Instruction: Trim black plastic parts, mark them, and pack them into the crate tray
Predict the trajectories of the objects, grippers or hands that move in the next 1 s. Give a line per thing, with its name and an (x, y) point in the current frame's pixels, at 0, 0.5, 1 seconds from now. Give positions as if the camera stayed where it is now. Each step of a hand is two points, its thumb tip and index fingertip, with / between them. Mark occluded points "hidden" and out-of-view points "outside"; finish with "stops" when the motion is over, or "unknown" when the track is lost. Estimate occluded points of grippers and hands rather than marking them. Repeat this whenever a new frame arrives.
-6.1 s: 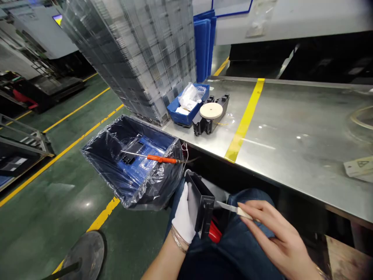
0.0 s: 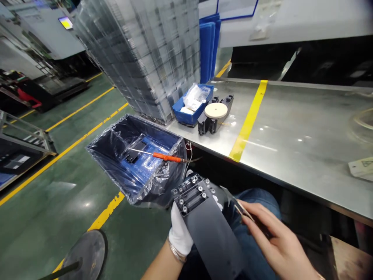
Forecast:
slim metal utility knife: (240, 206) (231, 209) (244, 202)

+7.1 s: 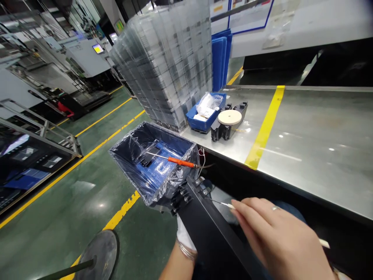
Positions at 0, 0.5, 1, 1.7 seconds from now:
black plastic part: hidden hidden (202, 221) (178, 206)
slim metal utility knife: (234, 208) (229, 198) (246, 202) (231, 239)
right hand: (244, 210)/(234, 207) (230, 200)/(226, 198) (250, 208)/(244, 208) (231, 241)/(231, 253)

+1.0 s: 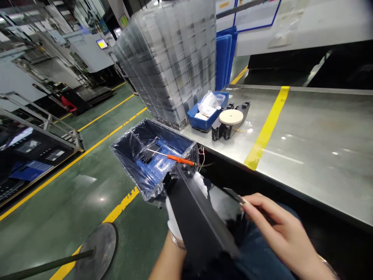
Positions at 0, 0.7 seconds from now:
black plastic part: (198, 218) (175, 202)
slim metal utility knife: (242, 201) (225, 236)
left hand: (172, 179)/(188, 171) (144, 189)/(159, 177)
right hand: (245, 207)/(239, 206) (225, 238)/(225, 250)

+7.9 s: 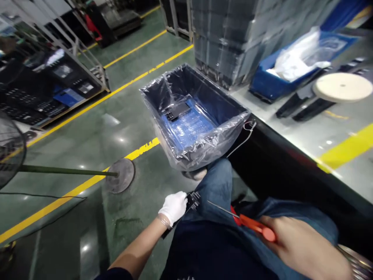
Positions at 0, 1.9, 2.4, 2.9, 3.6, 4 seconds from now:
black plastic part: (182, 210) hidden hidden hidden (296, 248) (290, 244)
orange-handled metal rod tool: (248, 222) (210, 123) stops
right hand: (261, 230)/(263, 236) (296, 161)/(287, 157) unknown

